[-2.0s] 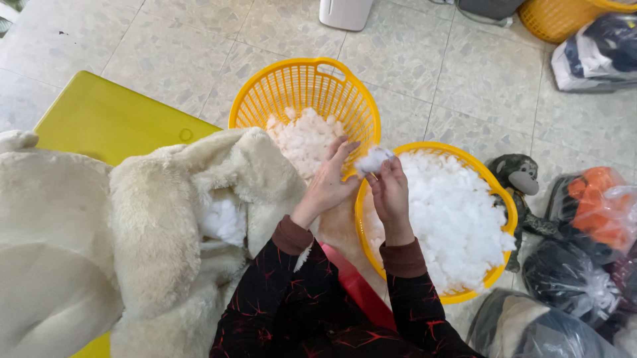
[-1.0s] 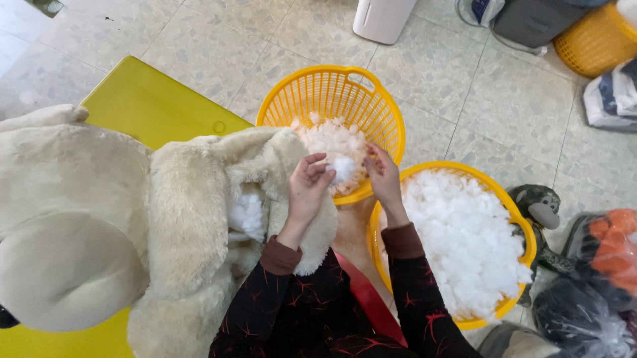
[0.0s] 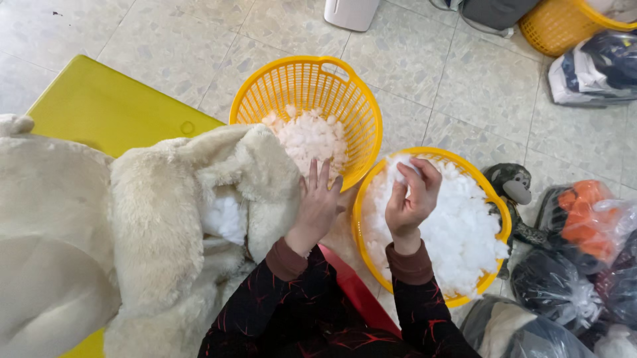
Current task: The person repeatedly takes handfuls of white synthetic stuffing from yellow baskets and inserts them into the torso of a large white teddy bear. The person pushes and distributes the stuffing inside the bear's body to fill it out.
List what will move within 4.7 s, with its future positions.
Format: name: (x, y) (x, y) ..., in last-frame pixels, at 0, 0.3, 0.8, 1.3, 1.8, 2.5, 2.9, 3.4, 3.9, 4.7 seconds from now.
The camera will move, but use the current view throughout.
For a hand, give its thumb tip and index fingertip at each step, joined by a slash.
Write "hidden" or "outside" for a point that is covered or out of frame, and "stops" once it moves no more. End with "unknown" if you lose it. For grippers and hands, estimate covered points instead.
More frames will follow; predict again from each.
large white teddy bear: (119, 234) (119, 234) (100, 263) (112, 257) (125, 247) (125, 247) (125, 247) (125, 247) (112, 256) (109, 266)
tuft of white stuffing: (400, 167) (330, 126) hidden hidden hidden hidden hidden hidden hidden hidden
tuft of white stuffing: hidden hidden hidden (247, 201) (342, 191) (389, 179) (346, 175) hidden hidden hidden
left hand: (343, 209)/(339, 174) (321, 226)/(311, 191) (251, 274)/(239, 255) (208, 233)/(182, 220) (330, 209)/(331, 181) (368, 191)/(362, 152) (340, 184)/(328, 160) (292, 228)/(267, 197) (276, 285)/(266, 279) (224, 223)/(207, 202)
right hand: (403, 178)/(402, 164) (342, 165)/(332, 142) (222, 236)/(214, 203) (254, 200)/(246, 191) (345, 199)/(344, 175) (387, 180)/(393, 162) (354, 185)/(362, 147) (300, 166)/(299, 140) (226, 243)/(222, 224) (236, 212)/(229, 194)

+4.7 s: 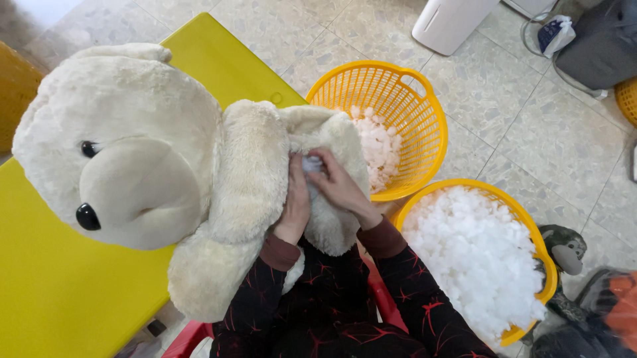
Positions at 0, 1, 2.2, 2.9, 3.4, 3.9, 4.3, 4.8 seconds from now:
tuft of white stuffing: (313, 164) (450, 172) (490, 206) (416, 173) (382, 165) (451, 171) hidden hidden
left hand: (302, 176)/(297, 151) (437, 180)/(449, 166) (449, 147)/(459, 138) (413, 174)/(414, 168) (377, 170)/(376, 154) (422, 173)/(426, 165) (388, 181)/(397, 159) (312, 214)/(310, 193)
right hand: (312, 170)/(311, 153) (456, 175)/(463, 171) (483, 200)/(492, 197) (431, 165)/(443, 153) (405, 149)/(415, 117) (480, 171)/(479, 165) (408, 155)/(422, 136) (299, 191)/(297, 181)

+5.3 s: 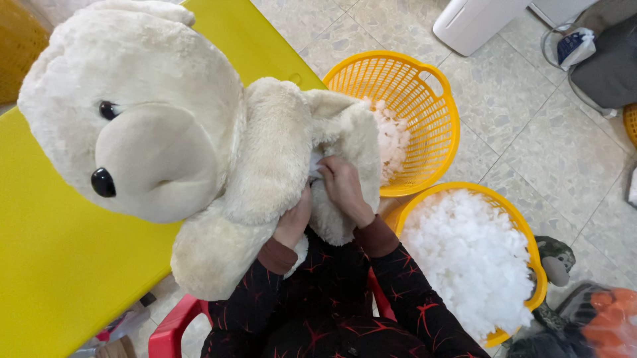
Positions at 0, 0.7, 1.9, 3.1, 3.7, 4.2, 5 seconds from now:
large white teddy bear: (219, 149) (236, 152) (233, 152) (235, 143) (235, 143) (222, 157) (245, 153)
tuft of white stuffing: (316, 167) (442, 119) hidden hidden hidden hidden hidden
tuft of white stuffing: hidden hidden hidden hidden hidden (316, 170) (428, 180)
left hand: (298, 185)/(296, 169) (346, 214)/(354, 187) (334, 164)/(343, 154) (466, 199)/(472, 187) (382, 209)/(393, 187) (302, 188)/(300, 169) (428, 182)/(430, 169)
right hand: (321, 165)/(320, 162) (423, 162)/(454, 134) (311, 158)/(311, 158) (459, 208)/(479, 195) (415, 191)/(435, 172) (324, 170)/(322, 163) (425, 185)/(432, 174)

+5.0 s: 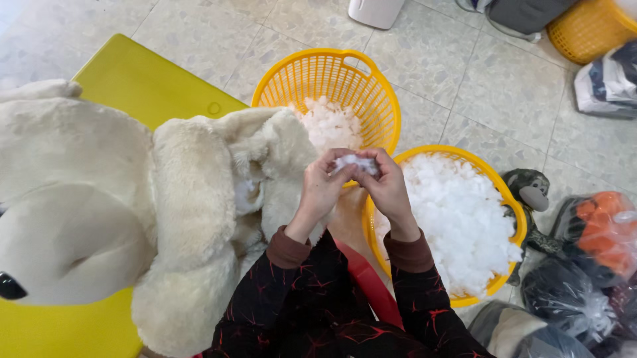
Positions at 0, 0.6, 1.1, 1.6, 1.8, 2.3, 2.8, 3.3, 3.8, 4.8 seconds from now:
large white teddy bear: (154, 209) (154, 209) (154, 209) (154, 209) (137, 207) (154, 207) (165, 207) (167, 208) (160, 201) (176, 197)
tuft of white stuffing: (355, 164) (338, 161) (334, 165) hidden hidden hidden hidden hidden hidden hidden
tuft of white stuffing: hidden hidden hidden hidden hidden hidden hidden hidden (285, 169) (449, 151)
left hand: (355, 166)/(354, 154) (333, 162)/(327, 143) (330, 160)/(328, 151) (326, 181)/(322, 163) (257, 210)/(252, 197) (243, 210)/(228, 194) (253, 206)/(233, 197) (254, 207)/(241, 199) (250, 211)/(229, 198) (358, 126)/(360, 116)
right hand: (355, 170)/(358, 157) (365, 139)/(375, 113) (402, 122)/(409, 107) (360, 156)/(360, 145) (262, 187)/(259, 178) (240, 183)/(245, 160) (247, 180)/(247, 162) (256, 180)/(254, 168) (291, 173)/(298, 154) (440, 152)/(465, 140)

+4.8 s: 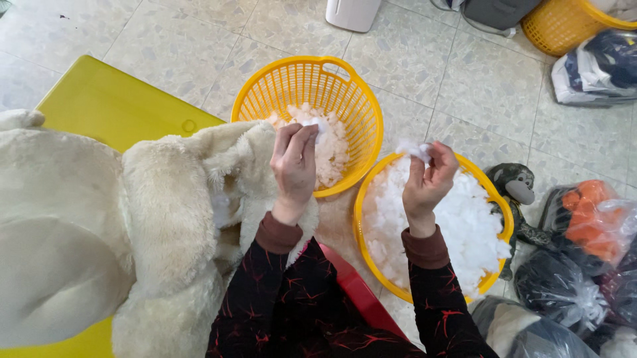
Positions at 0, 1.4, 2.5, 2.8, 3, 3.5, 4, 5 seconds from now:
large white teddy bear: (127, 229) (113, 241) (131, 246) (125, 242) (115, 237) (128, 230) stops
tuft of white stuffing: hidden hidden (217, 246) (221, 236) (226, 227) (252, 189) (321, 154) (365, 151)
left hand: (319, 134)/(319, 124) (230, 246)/(206, 217) outside (124, 218)/(120, 192) (167, 246)/(158, 219) (213, 232)/(194, 209) (322, 162)/(313, 144) (355, 154)/(353, 147)
right hand: (406, 151)/(428, 138) (224, 206)/(220, 189) (222, 245)/(206, 225) (225, 238)/(204, 216) (227, 222)/(218, 209) (260, 180)/(253, 169) (327, 161)/(331, 139) (366, 154)/(370, 146)

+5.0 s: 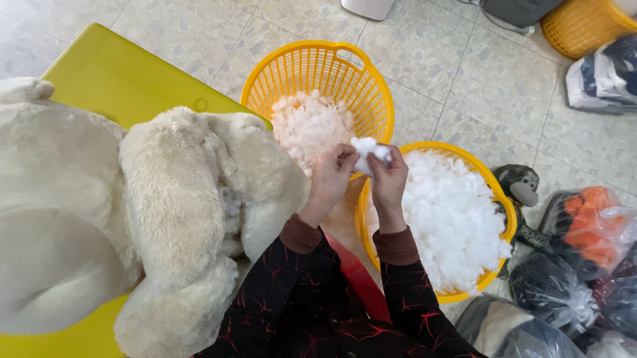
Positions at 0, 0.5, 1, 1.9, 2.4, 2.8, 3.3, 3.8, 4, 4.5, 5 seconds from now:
large white teddy bear: (129, 214) (129, 214) (129, 214) (129, 214) (129, 214) (129, 214) (112, 220) (115, 228) (116, 226) (105, 231) (75, 249)
tuft of white stuffing: (369, 152) (389, 153) (362, 159) (332, 167) (390, 161) (350, 144) hidden hidden hidden hidden hidden
tuft of white stuffing: hidden hidden hidden hidden hidden hidden hidden hidden hidden (227, 207) (267, 191)
left hand: (359, 154)/(357, 146) (331, 125)/(327, 104) (359, 162)/(359, 153) (315, 168)/(316, 157) (334, 152)/(324, 128) (334, 154)/(336, 144) (243, 222)/(242, 211) (194, 248)/(188, 231) (204, 255)/(198, 232) (215, 262)/(198, 228) (223, 244)/(197, 216)
right hand: (370, 155)/(375, 147) (392, 155)/(395, 150) (369, 154)/(368, 147) (351, 163)/(350, 157) (399, 164)/(398, 153) (433, 173)/(432, 171) (264, 203)/(261, 188) (211, 225)/(208, 204) (217, 237)/(212, 232) (228, 211)/(220, 203) (280, 176)/(274, 167)

